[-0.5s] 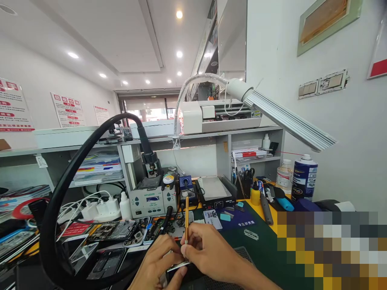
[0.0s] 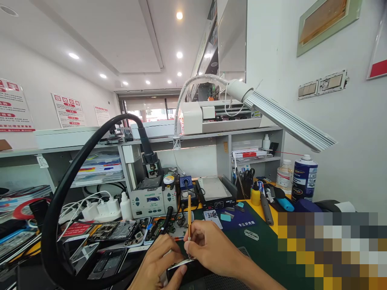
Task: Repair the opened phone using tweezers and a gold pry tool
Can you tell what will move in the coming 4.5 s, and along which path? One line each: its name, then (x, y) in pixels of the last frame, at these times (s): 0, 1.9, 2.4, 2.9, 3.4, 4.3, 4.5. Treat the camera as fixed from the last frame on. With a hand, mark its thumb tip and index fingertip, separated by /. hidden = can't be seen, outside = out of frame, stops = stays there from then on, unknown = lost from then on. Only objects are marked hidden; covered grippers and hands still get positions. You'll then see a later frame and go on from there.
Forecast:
opened phone with silver frame: (181, 266) hidden hidden hidden (183, 256) stops
right hand: (187, 247)/(187, 246) (181, 232)/(182, 234) unknown

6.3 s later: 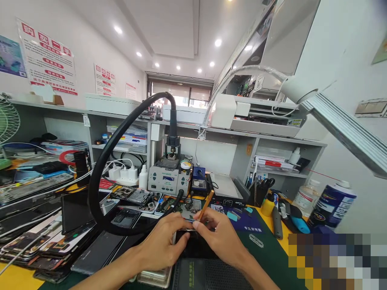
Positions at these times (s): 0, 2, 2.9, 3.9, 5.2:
gold pry tool: (204, 208) (208, 211) (207, 214) stops
left hand: (189, 233)/(194, 231) (184, 234)/(192, 237) (183, 234)/(193, 236) (183, 235)/(192, 238) (180, 237)/(192, 237)
right hand: (194, 221)/(193, 223) (195, 228)/(195, 228) (194, 227)/(193, 228) stops

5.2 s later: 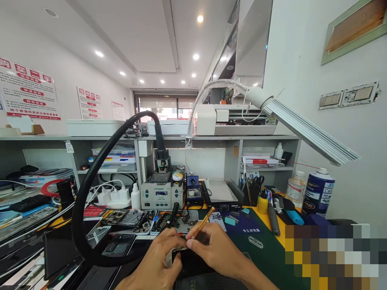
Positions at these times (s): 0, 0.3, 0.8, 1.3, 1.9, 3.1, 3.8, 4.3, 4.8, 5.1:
left hand: (176, 255)/(189, 252) (175, 255)/(187, 252) (174, 257)/(185, 254) (175, 256)/(184, 254) (175, 256)/(182, 256) stops

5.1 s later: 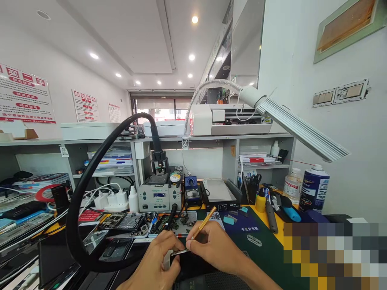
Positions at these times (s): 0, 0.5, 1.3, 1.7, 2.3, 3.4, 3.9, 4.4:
right hand: (188, 247)/(186, 247) (190, 246)/(189, 245) (193, 243)/(192, 242) (195, 244)/(195, 243) (196, 245)/(196, 242) (197, 243)/(197, 242) (194, 243)/(195, 242) (194, 242)/(195, 242)

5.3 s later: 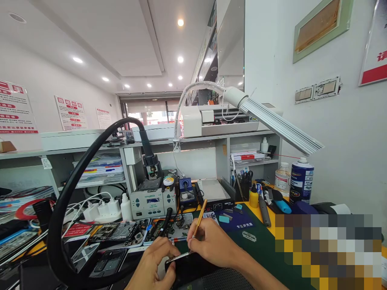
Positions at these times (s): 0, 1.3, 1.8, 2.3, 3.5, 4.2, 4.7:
gold pry tool: (198, 224) (192, 239) (193, 238) (195, 235) (197, 231) stops
opened phone with silver frame: (178, 257) (178, 277) (179, 277) (180, 275) (185, 269) stops
left hand: (172, 261)/(178, 266) (187, 279)/(178, 278) (187, 279)/(180, 282) (186, 275)/(179, 279) (182, 270)/(177, 279) (182, 268)/(178, 278) (181, 267)/(181, 278)
right hand: (191, 247)/(191, 245) (174, 268)/(179, 266) (178, 270)/(180, 268) (183, 265)/(184, 264) (191, 258)/(189, 257) (193, 260)/(190, 256) (195, 260)/(192, 257)

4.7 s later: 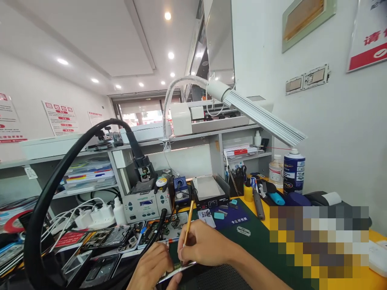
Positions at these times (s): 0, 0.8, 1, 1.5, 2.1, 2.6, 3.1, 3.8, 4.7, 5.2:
left hand: (173, 268)/(172, 280) (178, 262)/(175, 272) (179, 262)/(182, 268) (184, 269)/(189, 263) (183, 268)/(189, 275) (183, 269)/(189, 272) (182, 269)/(187, 276) (182, 269)/(186, 275) (183, 270)/(186, 278) (183, 271)/(185, 280)

